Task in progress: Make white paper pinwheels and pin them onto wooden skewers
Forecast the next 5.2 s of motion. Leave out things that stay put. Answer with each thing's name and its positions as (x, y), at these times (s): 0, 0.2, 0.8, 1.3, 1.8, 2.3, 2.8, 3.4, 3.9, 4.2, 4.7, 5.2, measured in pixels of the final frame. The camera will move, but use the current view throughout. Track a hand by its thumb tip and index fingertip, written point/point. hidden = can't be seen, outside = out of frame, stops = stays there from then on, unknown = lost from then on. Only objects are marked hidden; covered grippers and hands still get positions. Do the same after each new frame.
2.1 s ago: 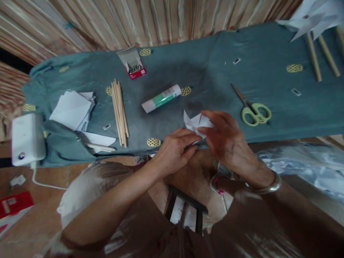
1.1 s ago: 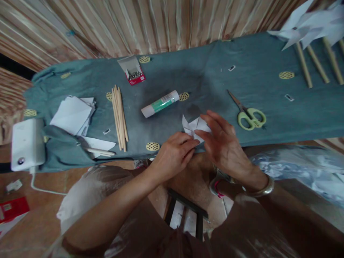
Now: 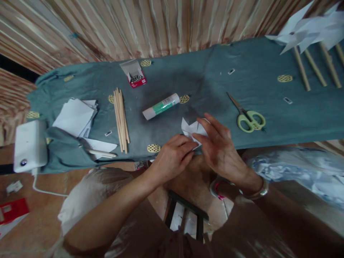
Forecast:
left hand: (194, 151)/(200, 147) (194, 152)/(200, 147) (194, 152)/(200, 147) (194, 151)/(200, 147) (194, 150)/(200, 145) (189, 147)/(194, 141) (193, 152)/(199, 146) stops
right hand: (201, 142)/(189, 139) (199, 142)/(188, 140) (204, 140)/(192, 138) (213, 137)/(201, 126) (209, 134)/(209, 120) (214, 141)/(205, 132) (205, 140)/(202, 141) (204, 136)/(203, 140) (204, 137)/(203, 140) (203, 136)/(202, 141) (205, 139)/(195, 139) (204, 142)/(192, 142)

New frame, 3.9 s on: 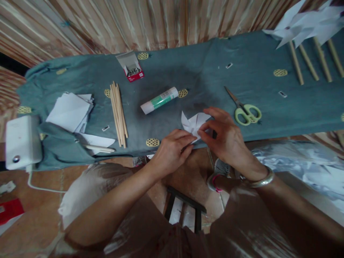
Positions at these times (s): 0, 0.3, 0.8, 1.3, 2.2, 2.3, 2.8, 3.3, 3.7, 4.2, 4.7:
left hand: (193, 145)/(199, 141) (192, 144)/(199, 140) (193, 144)/(198, 140) (193, 144)/(199, 140) (186, 138)/(197, 135) (189, 137)/(197, 136) (192, 137)/(196, 137) (188, 135)/(196, 133) (170, 124)/(184, 120) (168, 111)/(183, 105) (164, 105)/(178, 99)
right hand: (202, 130)/(201, 133) (201, 130)/(200, 134) (203, 133)/(194, 132) (202, 136)/(190, 136) (200, 137)/(186, 129) (201, 137)/(187, 128) (207, 137)/(193, 127) (203, 136)/(187, 125) (198, 140)/(186, 126) (193, 141)/(189, 130) (192, 142)/(188, 130)

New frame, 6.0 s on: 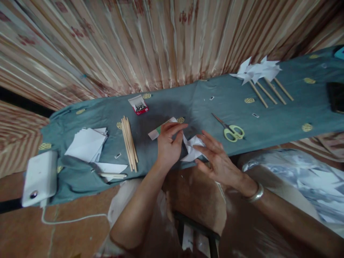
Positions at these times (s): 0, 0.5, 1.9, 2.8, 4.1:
left hand: (180, 131)/(188, 127) (186, 130)/(193, 127) (191, 156)/(193, 155) (190, 155)/(192, 155) (183, 145)/(184, 145)
right hand: (197, 159)/(193, 149) (199, 155)/(198, 150) (198, 153)/(198, 154) (201, 153)/(195, 152) (198, 152)/(192, 151)

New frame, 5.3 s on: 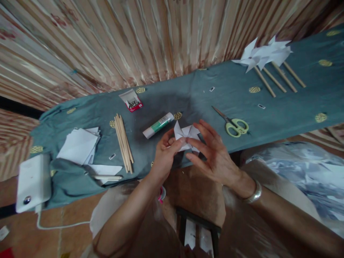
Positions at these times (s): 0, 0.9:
white paper pinwheel: (187, 138) (184, 130)
left hand: (186, 138)/(181, 129) (183, 133)/(175, 120)
right hand: (188, 156)/(185, 142) (194, 129)/(199, 111)

